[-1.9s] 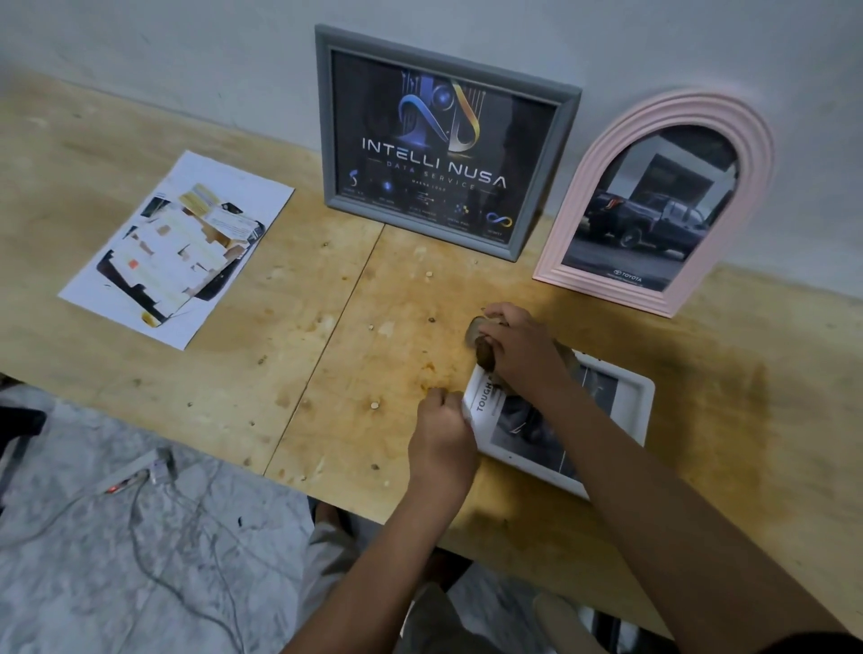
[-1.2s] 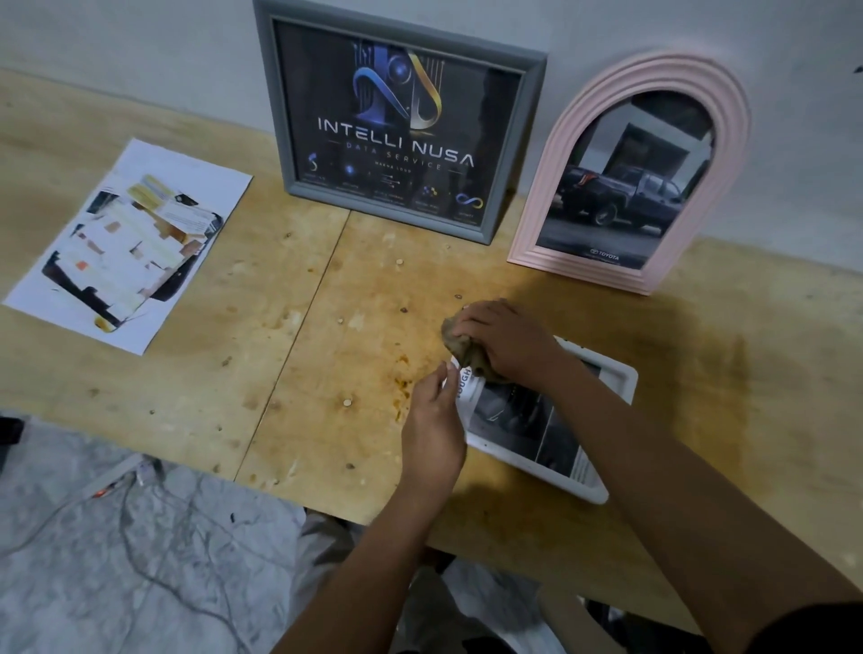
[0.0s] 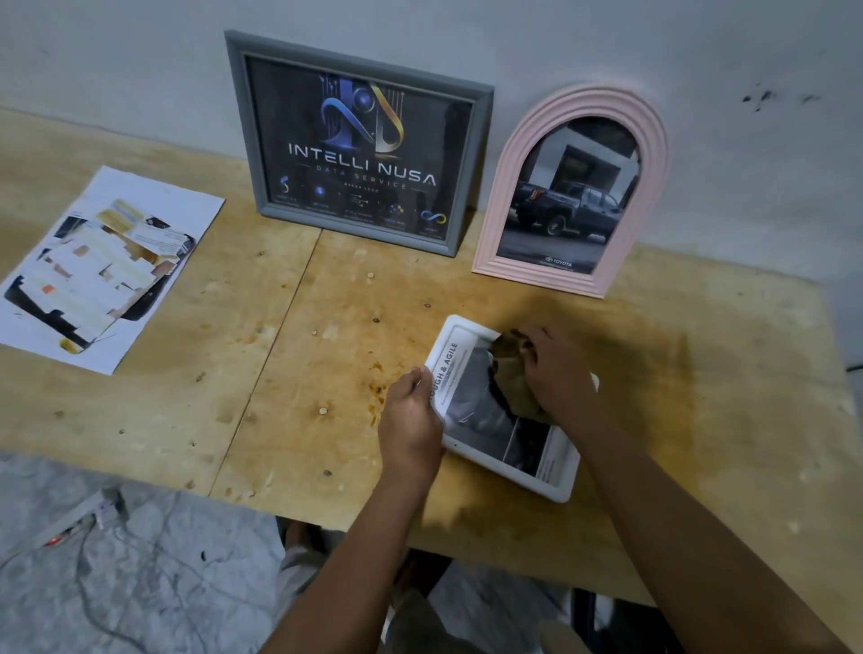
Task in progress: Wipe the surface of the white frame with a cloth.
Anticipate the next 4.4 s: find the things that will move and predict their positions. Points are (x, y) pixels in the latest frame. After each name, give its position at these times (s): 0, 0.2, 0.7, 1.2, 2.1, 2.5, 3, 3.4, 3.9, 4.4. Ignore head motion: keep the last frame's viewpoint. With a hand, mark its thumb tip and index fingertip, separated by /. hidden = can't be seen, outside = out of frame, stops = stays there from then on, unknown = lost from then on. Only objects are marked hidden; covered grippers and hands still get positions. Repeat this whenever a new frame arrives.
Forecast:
brown cloth: (514, 373) (482, 348) (502, 367) (565, 408) (563, 436) (574, 434) (564, 465) (486, 463) (428, 473) (561, 419)
left hand: (424, 374)/(427, 373) (424, 383)/(425, 369) (425, 376)/(429, 375) (424, 382)/(427, 371) (426, 426)/(423, 413) (419, 395)/(422, 383) (421, 405)/(421, 386) (427, 407)/(426, 390) (431, 403)/(431, 408) (427, 402)/(426, 388)
right hand: (529, 345)/(522, 335) (489, 321)/(482, 325) (507, 346)/(498, 331) (578, 384)/(572, 368) (584, 420)/(584, 392) (590, 424)/(618, 409) (565, 463)/(606, 455) (487, 471)/(523, 457) (447, 493)/(452, 450) (600, 415)/(606, 392)

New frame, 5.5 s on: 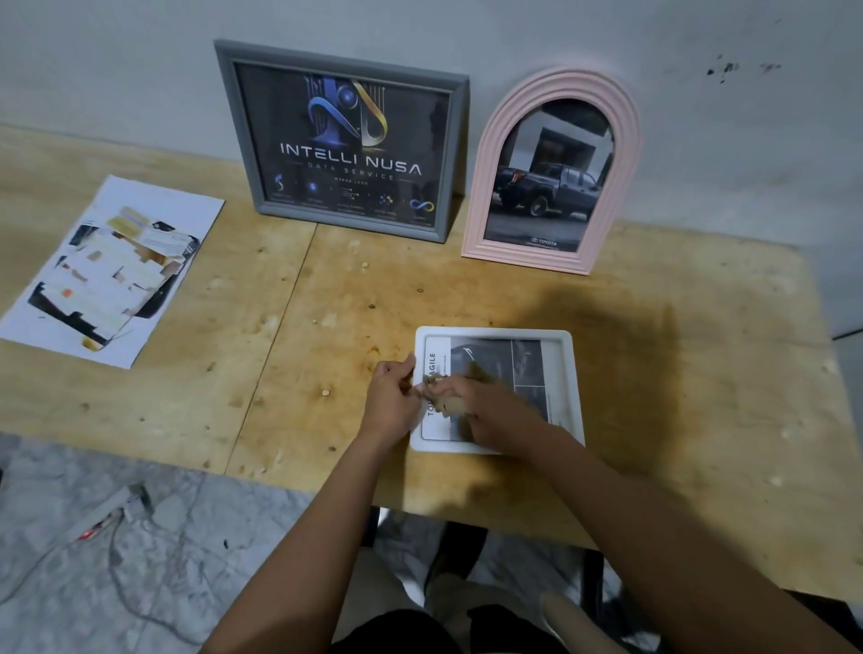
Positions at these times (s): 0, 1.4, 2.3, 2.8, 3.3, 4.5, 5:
white picture frame: (496, 387) (493, 389) (541, 302) (483, 324) (445, 338) (490, 297) (541, 298)
brown cloth: (458, 399) (677, 408) (641, 424) stops
left hand: (417, 385)/(409, 354) (418, 395)/(414, 382) (436, 232)/(457, 233) (430, 227)/(449, 245) (398, 239)/(430, 245) (448, 241)/(459, 210) (521, 209)/(550, 196)
right hand: (465, 416)/(431, 392) (607, 400)/(624, 364) (614, 361)/(622, 369) (518, 406)/(536, 405) (471, 436)/(467, 420) (496, 328)/(511, 340) (497, 377)/(555, 308)

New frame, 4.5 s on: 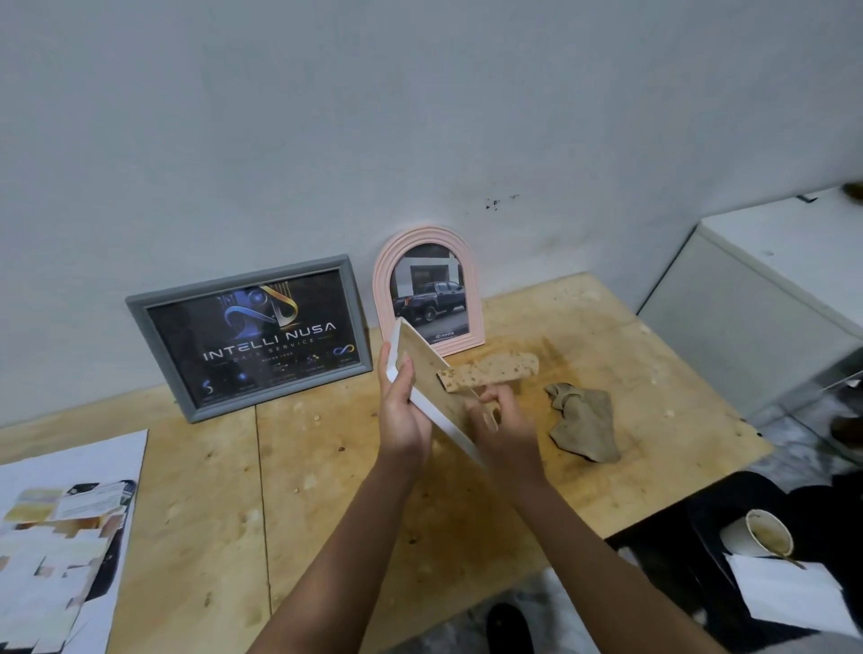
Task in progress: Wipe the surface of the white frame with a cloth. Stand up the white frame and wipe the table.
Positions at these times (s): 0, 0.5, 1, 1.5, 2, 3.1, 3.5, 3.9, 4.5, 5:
white picture frame: (437, 388) (476, 368) (585, 288) (607, 264) (581, 282) stops
brown cloth: (583, 421) (583, 421) (583, 421) (583, 421) (583, 421) (570, 421) (559, 400) (416, 401) (376, 522) (444, 571)
left hand: (408, 360)/(400, 338) (445, 320)/(455, 306) (530, 270)/(536, 267) (564, 264)/(557, 252) (541, 286)/(532, 271) (406, 398)/(400, 385) (316, 502)/(294, 485) (309, 509)/(293, 481) (299, 520)/(288, 490) (307, 517)/(291, 489)
right hand: (465, 401)/(476, 406) (484, 435)/(492, 370) (619, 330)/(603, 306) (626, 300)/(624, 291) (597, 308)/(595, 306) (569, 404)/(582, 385) (541, 404)/(553, 381) (404, 413)/(405, 389) (377, 540)/(356, 537) (441, 533)/(433, 545)

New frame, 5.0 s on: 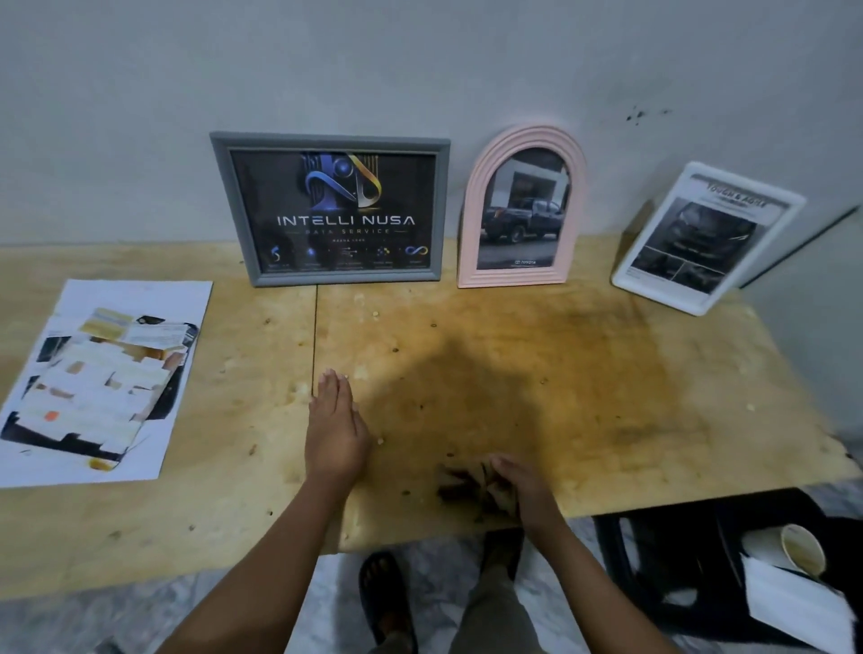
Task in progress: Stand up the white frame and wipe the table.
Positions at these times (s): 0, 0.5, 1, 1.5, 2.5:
brown cloth: (477, 490) (470, 405) (415, 374) (405, 393) (367, 425)
left hand: (353, 404)/(341, 374) (429, 371)/(440, 383) (392, 333)/(380, 340) (368, 376)/(376, 379) (339, 450)/(314, 438)
right hand: (487, 455)/(475, 464) (501, 352)/(451, 380) (464, 313)/(433, 339) (429, 359)/(424, 368) (398, 452)/(402, 458)

